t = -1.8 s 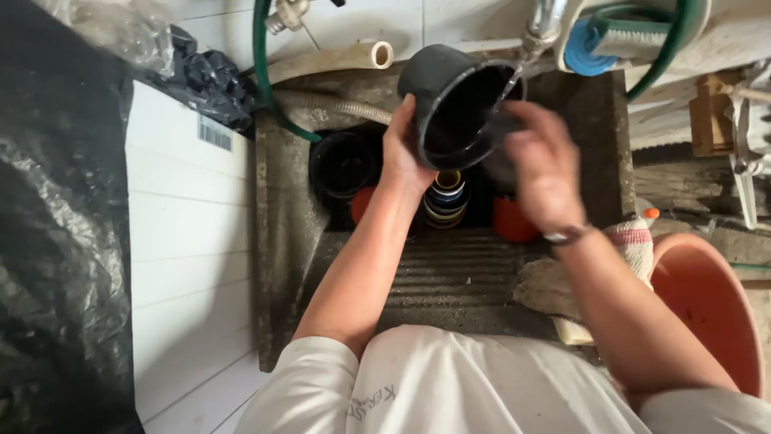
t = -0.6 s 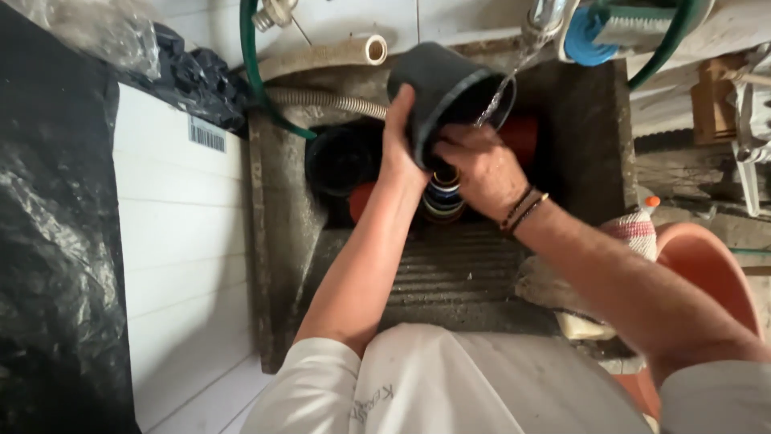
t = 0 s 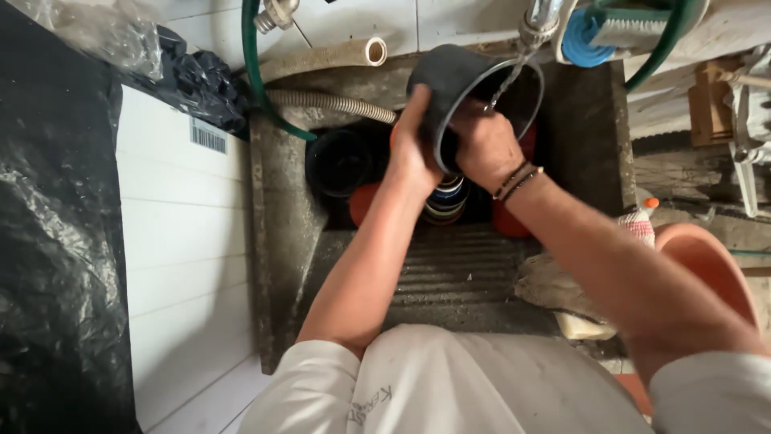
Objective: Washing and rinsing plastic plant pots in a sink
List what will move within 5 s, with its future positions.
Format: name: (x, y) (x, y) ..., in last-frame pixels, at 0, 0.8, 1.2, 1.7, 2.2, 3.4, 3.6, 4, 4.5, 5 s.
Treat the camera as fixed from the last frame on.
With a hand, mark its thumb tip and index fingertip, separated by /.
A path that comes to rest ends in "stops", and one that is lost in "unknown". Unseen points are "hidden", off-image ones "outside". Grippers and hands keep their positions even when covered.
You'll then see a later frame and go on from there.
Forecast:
black plastic plant pot: (473, 102) (456, 106) (457, 96) (453, 110) (450, 106) (451, 105) (440, 113) (481, 135) (483, 122) (478, 115)
left hand: (423, 79)/(443, 88) (398, 92)/(430, 88) (420, 81)/(427, 83) (397, 92)/(428, 99) (396, 79)/(431, 88) (395, 85)/(429, 92) (392, 96)/(425, 102) (408, 104)/(441, 119) (440, 99)/(461, 75) (440, 85)/(453, 64)
right hand: (443, 112)/(443, 98) (427, 158)/(418, 136) (428, 154)/(422, 126) (435, 129)/(420, 120) (427, 160)/(420, 139) (440, 150)/(421, 137) (424, 172)/(412, 156) (441, 162)/(422, 158) (470, 124)/(474, 129) (452, 134)/(449, 131)

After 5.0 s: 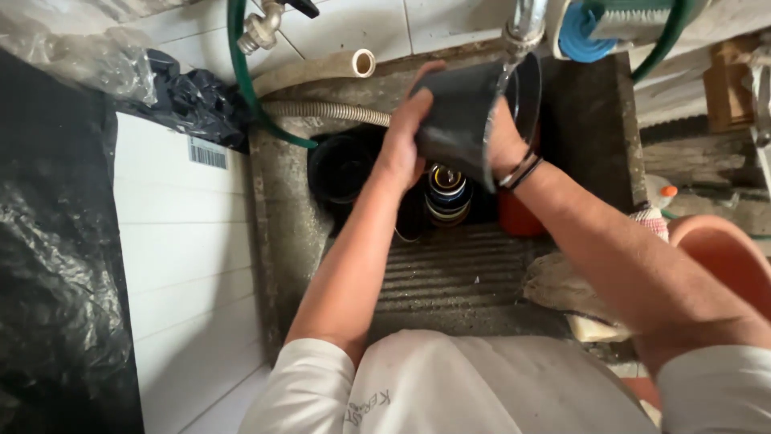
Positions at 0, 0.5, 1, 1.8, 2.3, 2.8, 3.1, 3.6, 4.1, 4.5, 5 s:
black plastic plant pot: (472, 118) (469, 116) (485, 81) (464, 103) (472, 117) (437, 106) (458, 109) (438, 107) (467, 80) (432, 97) (439, 106)
left hand: (428, 93)/(441, 69) (421, 101)/(435, 73) (403, 84)/(442, 84) (409, 76)/(438, 76) (402, 76)/(445, 82) (378, 76)/(421, 78) (389, 84)/(426, 87) (371, 79)/(407, 85) (392, 81)/(421, 98) (371, 83)/(410, 78) (395, 88)/(414, 77)
right hand: (448, 137)/(445, 134) (434, 136)/(421, 125) (441, 118)/(427, 99) (408, 119)/(400, 112) (423, 110)/(417, 110) (459, 98)/(453, 106) (429, 131)/(422, 135) (439, 153)/(431, 155) (451, 109)/(441, 100) (413, 149)/(396, 138) (472, 183)/(457, 149)

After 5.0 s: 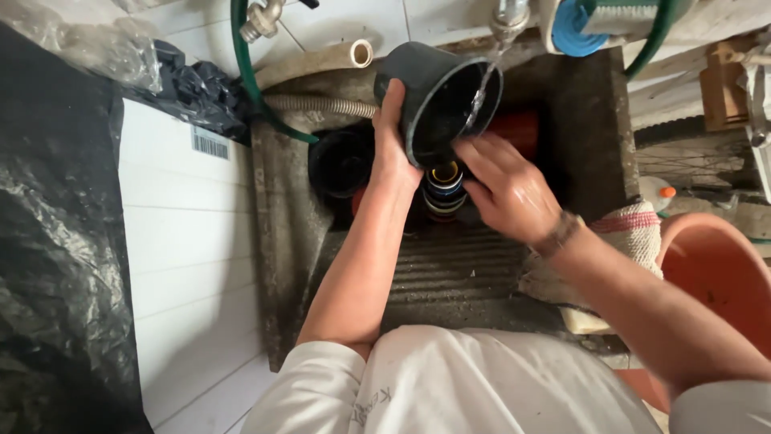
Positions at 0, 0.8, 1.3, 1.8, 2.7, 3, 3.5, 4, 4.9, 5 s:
black plastic plant pot: (438, 104) (449, 108) (458, 109) (450, 122) (472, 124) (465, 138) (436, 127) (428, 122) (435, 141) (434, 139)
left hand: (396, 85)/(414, 75) (445, 126)/(395, 73) (403, 77)/(424, 95) (405, 88)/(419, 103) (471, 118)/(444, 101) (501, 168)/(454, 104) (425, 151)/(373, 93) (380, 100)/(396, 112) (388, 106)/(406, 119) (386, 107)/(413, 121)
right hand: (470, 179)/(455, 146) (479, 87)/(466, 89) (443, 162)/(438, 152) (465, 162)/(440, 142) (479, 106)/(487, 118) (477, 98)/(509, 126) (482, 83)/(474, 102) (428, 178)/(441, 168) (449, 176)/(429, 163) (447, 172)/(431, 162)

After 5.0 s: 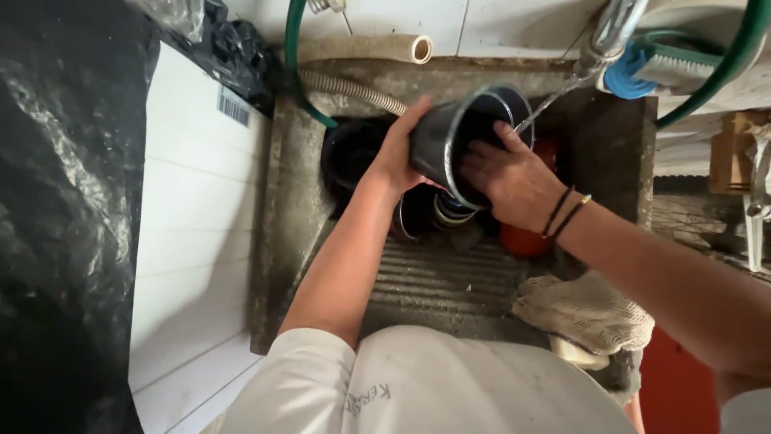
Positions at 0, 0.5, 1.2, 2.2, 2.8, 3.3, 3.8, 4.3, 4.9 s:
black plastic plant pot: (470, 145) (489, 135) (512, 112) (554, 137) (474, 150) (356, 135) (350, 136) (358, 154) (358, 154)
red plastic pot with dark rim: (410, 213) (410, 213) (410, 213) (410, 213) (410, 213) (410, 213) (410, 213) (393, 198) (458, 259)
left hand: (430, 103)/(449, 123) (445, 93)/(456, 97) (478, 104)/(465, 75) (537, 87)/(540, 72) (453, 155)/(431, 97) (309, 140)/(326, 144) (327, 167)/(322, 163) (402, 237)/(402, 206) (442, 294)/(435, 254)
right hand: (479, 180)/(464, 168) (434, 217)/(423, 181) (501, 168)/(500, 151) (585, 157)/(581, 146) (485, 165)/(484, 171) (488, 236)/(485, 234) (455, 232)/(472, 225) (456, 264)/(460, 252) (453, 293)/(454, 288)

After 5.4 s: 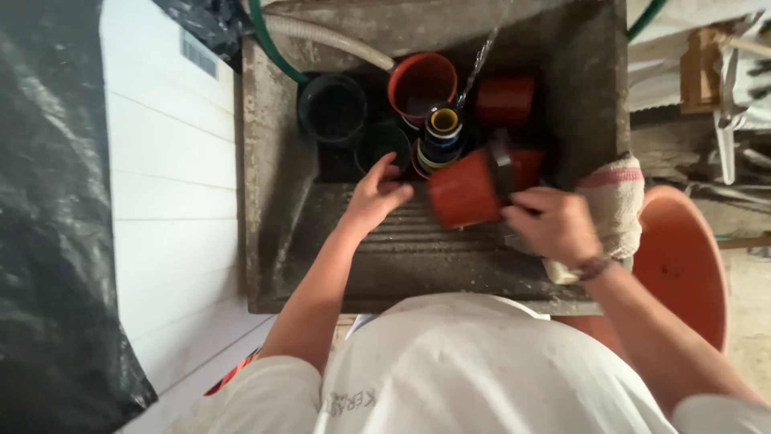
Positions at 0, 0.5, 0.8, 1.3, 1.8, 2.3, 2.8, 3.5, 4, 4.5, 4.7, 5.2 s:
red plastic pot with dark rim: (472, 187) (518, 98) (510, 86) stops
orange-red plastic plant pot: (422, 86) (422, 86) (431, 71) (481, 49) (486, 48) (483, 67) (495, 63) (470, 34) (477, 34) (474, 51) (455, 29) (486, 34)
gray steel wool scourer: hidden hidden (552, 125) (558, 65) (549, 67) (550, 17) (536, 56) (503, 10) (502, 26) hidden hidden hidden
left hand: (412, 189)/(393, 157) (399, 99)/(390, 103) (411, 90)/(400, 84) (439, 85)/(428, 80) (458, 89)/(441, 91) (451, 49)/(447, 30) (461, 64)/outside (486, 71)/(477, 77) (496, 59)/(493, 29) (492, 97)/(510, 46) (485, 90)/(495, 48) (463, 50)/(460, 0)
right hand: (508, 211)/(512, 196) (548, 129)/(559, 119) (590, 75)/(546, 97) (539, 70)/(573, 10) (537, 63)/(537, 43) (546, 34)/(550, 11) (513, 80)/(507, 50) (514, 22)/outside (499, 45)/outside (492, 0)/outside (485, 17)/(472, 7) (551, 21)/(521, 13)

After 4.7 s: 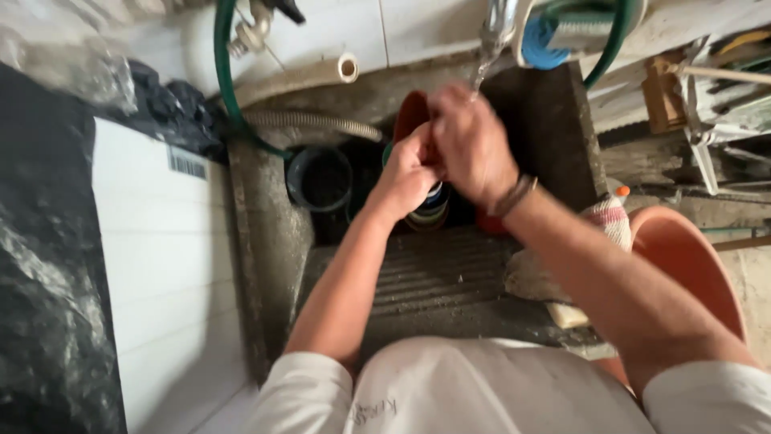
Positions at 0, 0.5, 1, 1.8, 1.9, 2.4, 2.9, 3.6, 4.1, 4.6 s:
orange-red plastic plant pot: (416, 121) (444, 117) (423, 105) (415, 133) (420, 134) (431, 140) (420, 120) (428, 109) (475, 152) (431, 132)
gray steel wool scourer: hidden hidden hidden (449, 105) (472, 114) (491, 123) (459, 109) (469, 103) (486, 103) hidden
left hand: (454, 169)/(455, 134) (425, 146)/(415, 101) (417, 115)/(439, 102) (407, 129)/(400, 103) (418, 134)/(410, 101) (416, 141)/(424, 114) (403, 117)/(431, 103) (413, 108)/(451, 97) (467, 177)/(466, 152) (451, 157)/(448, 143)
right hand: (439, 118)/(426, 108) (501, 95)/(472, 92) (442, 131)/(433, 97) (443, 119)/(450, 97) (464, 128)/(466, 107) (499, 129)/(493, 115) (469, 124)/(454, 115) (467, 121)/(466, 110) (467, 96)/(462, 80) (450, 137)/(438, 120)

